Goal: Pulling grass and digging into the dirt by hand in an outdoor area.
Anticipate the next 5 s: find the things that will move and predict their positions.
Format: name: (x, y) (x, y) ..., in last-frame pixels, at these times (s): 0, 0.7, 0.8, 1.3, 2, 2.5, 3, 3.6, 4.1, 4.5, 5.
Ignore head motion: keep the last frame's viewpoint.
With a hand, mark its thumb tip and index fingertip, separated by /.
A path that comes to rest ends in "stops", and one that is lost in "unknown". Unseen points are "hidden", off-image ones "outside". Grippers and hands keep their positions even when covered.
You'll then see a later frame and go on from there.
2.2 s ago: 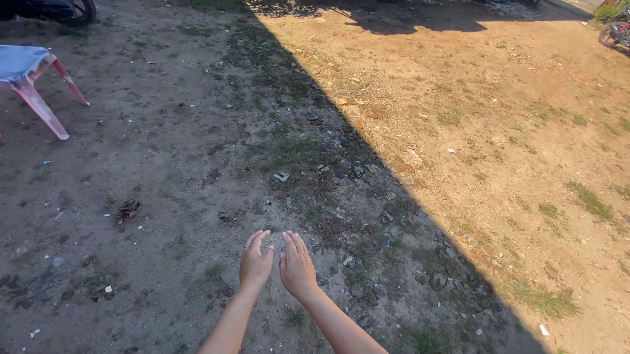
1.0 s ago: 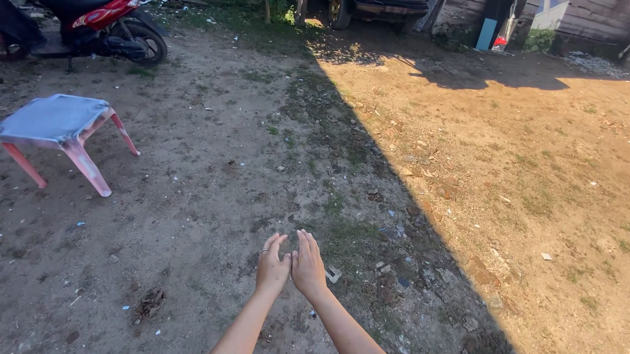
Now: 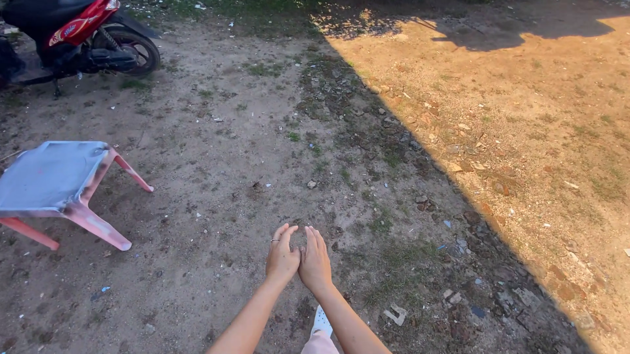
left hand: (297, 248)/(294, 228) (274, 177)/(272, 162) (274, 170)/(271, 156) (265, 122)/(266, 113) (297, 116)/(297, 107) (300, 134)/(304, 128) (301, 145)/(304, 138) (296, 162)/(299, 157) (292, 173)/(295, 169) (286, 187)/(289, 186) (285, 187)/(288, 187)
right hand: (304, 247)/(310, 227) (278, 175)/(279, 158) (277, 167)/(279, 150) (269, 122)/(275, 109) (301, 116)/(308, 106) (304, 136)/(310, 129) (304, 148)/(308, 140) (298, 164)/(303, 157) (300, 172)/(300, 169) (285, 206)/(286, 201) (289, 210)/(295, 206)

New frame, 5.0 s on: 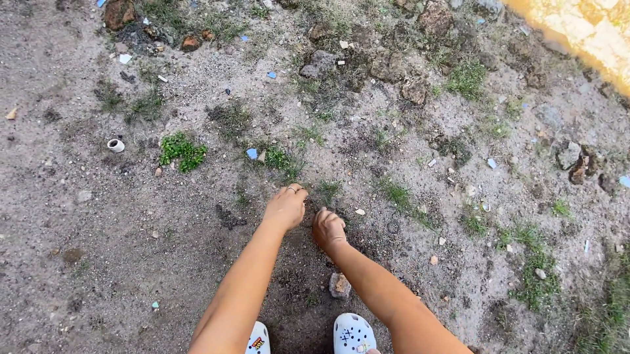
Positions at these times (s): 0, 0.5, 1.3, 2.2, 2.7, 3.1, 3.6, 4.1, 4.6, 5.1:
bunch of grass with soil-covered roots: (320, 218) (319, 224) (319, 226) (320, 205) (310, 185) (303, 185) (297, 188) (289, 193) stops
left hand: (302, 205)/(305, 194) (303, 207)/(306, 197) (301, 204)/(304, 195) (297, 201)/(297, 191) (317, 186)/(306, 195) (298, 205)/(290, 199) (290, 208)/(288, 200) (289, 207)/(285, 200) (297, 196)/(287, 194) (295, 197)/(289, 193)
right hand: (318, 221)/(324, 205) (321, 220)/(324, 223) (327, 227)/(333, 227) (338, 222)/(339, 221) (309, 201)/(306, 202) (325, 214)/(316, 196) (329, 201)/(336, 196) (338, 204)/(339, 200) (348, 202)/(349, 198) (328, 215)/(319, 198)

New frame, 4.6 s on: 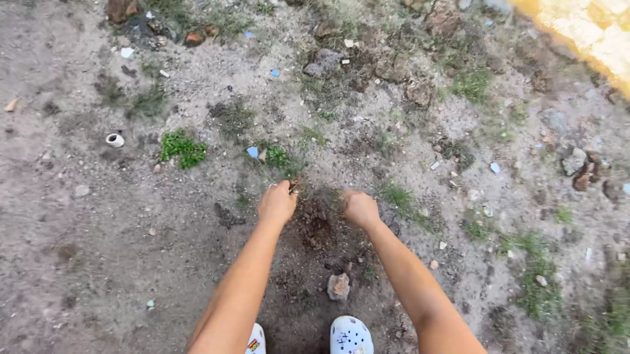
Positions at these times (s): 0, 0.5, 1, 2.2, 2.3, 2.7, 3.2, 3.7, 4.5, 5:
bunch of grass with soil-covered roots: (296, 186) (295, 185) (298, 186) (300, 184) (303, 181) (312, 196) (322, 189) stops
left hand: (297, 196)/(286, 193) (295, 196)/(289, 193) (298, 197)/(291, 195) (301, 193)/(293, 192) (304, 192)/(295, 190) (309, 203)/(304, 199) (314, 201)/(307, 199) (331, 187)/(324, 193) (329, 196)/(321, 196) (332, 198)/(322, 194)
right hand: (347, 201)/(348, 198) (327, 215)/(318, 198) (330, 202)/(334, 188) (346, 215)/(351, 217) (350, 208)/(355, 210) (349, 227)/(347, 211) (338, 205)/(343, 204) (328, 204)/(332, 198) (363, 200)/(364, 179) (365, 188)/(372, 188)

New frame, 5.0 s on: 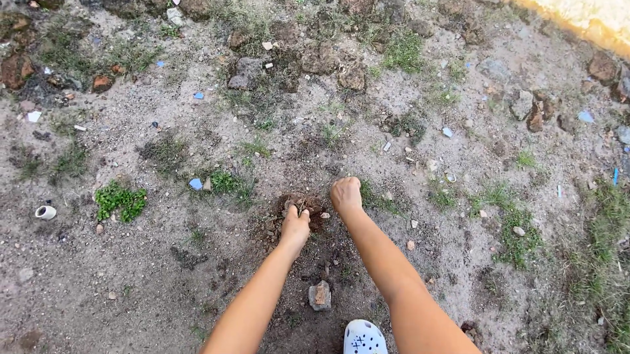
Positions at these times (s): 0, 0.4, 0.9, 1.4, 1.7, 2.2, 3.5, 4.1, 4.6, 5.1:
bunch of grass with soil-covered roots: (298, 206) (297, 206) (297, 206) (300, 207) (301, 207) (300, 207) (315, 196) (326, 187) (331, 185) (343, 209)
left hand: (305, 211)/(296, 208) (304, 211)/(292, 207) (307, 213)/(299, 209) (309, 215)/(296, 206) (309, 215)/(302, 211) (307, 215)/(292, 205) (313, 195)/(311, 196) (330, 198)/(318, 180) (432, 339)/outside unknown
right hand: (338, 190)/(345, 187) (344, 194)/(344, 195) (346, 227)/(340, 215) (345, 193)/(349, 180) (344, 190)/(355, 184) (359, 188)/(358, 189) (322, 203)/(321, 208) (322, 189)/(316, 190) (328, 190)/(323, 191) (337, 222)/(351, 217)

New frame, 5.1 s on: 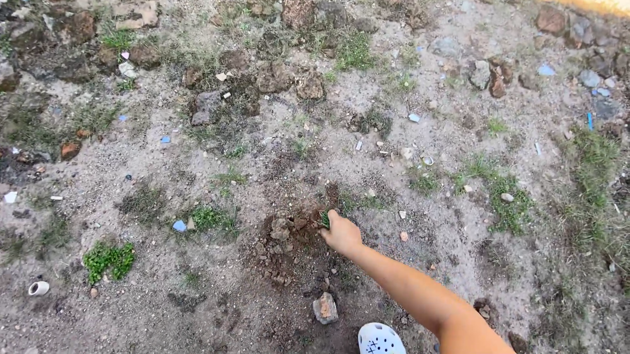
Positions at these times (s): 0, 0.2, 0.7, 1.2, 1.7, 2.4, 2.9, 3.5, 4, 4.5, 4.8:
bunch of grass with soil-covered roots: (324, 218) (326, 218) (324, 211) (332, 204) (330, 206) (304, 206) (295, 215) (304, 214) (303, 215) (301, 212) (299, 211)
right hand: (321, 231)/(333, 223) (332, 224)/(336, 216) (336, 209)/(342, 195) (346, 203)/(346, 203) (345, 213)/(342, 212) (304, 229)/(314, 221) (347, 224)/(337, 205) (355, 209)/(359, 194) (365, 209)/(367, 211) (364, 202)/(364, 202) (363, 185)/(363, 185)

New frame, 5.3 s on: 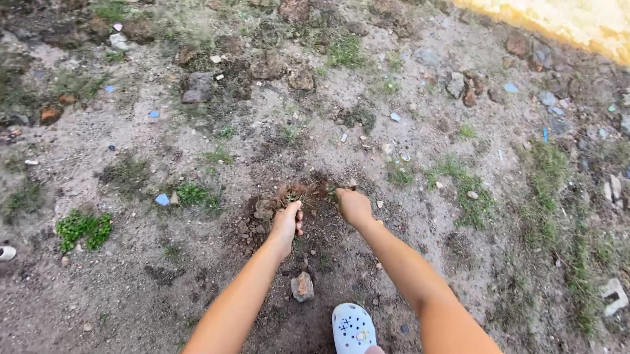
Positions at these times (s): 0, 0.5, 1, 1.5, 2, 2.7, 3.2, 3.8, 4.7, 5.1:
bunch of grass with soil-covered roots: (288, 197) (284, 202) (296, 196) (307, 194) (337, 192) (365, 183) (369, 163) (368, 169) stops
left hand: (298, 203)/(300, 217) (293, 209)/(294, 223) (307, 199)/(305, 214) (315, 196)/(319, 206) (347, 201)/(342, 215) (372, 191)/(367, 205) (379, 171)/(375, 185) (376, 176)/(372, 190) (372, 178)/(368, 192) (372, 179)/(367, 192)
right hand: (341, 198)/(339, 197) (340, 197)/(337, 194) (321, 197)/(322, 193) (334, 223)/(326, 210) (390, 191)/(391, 174) (389, 173)/(397, 173) (395, 172)/(398, 172) (391, 171)/(397, 168) (394, 174)/(395, 178) (392, 175)/(393, 181)

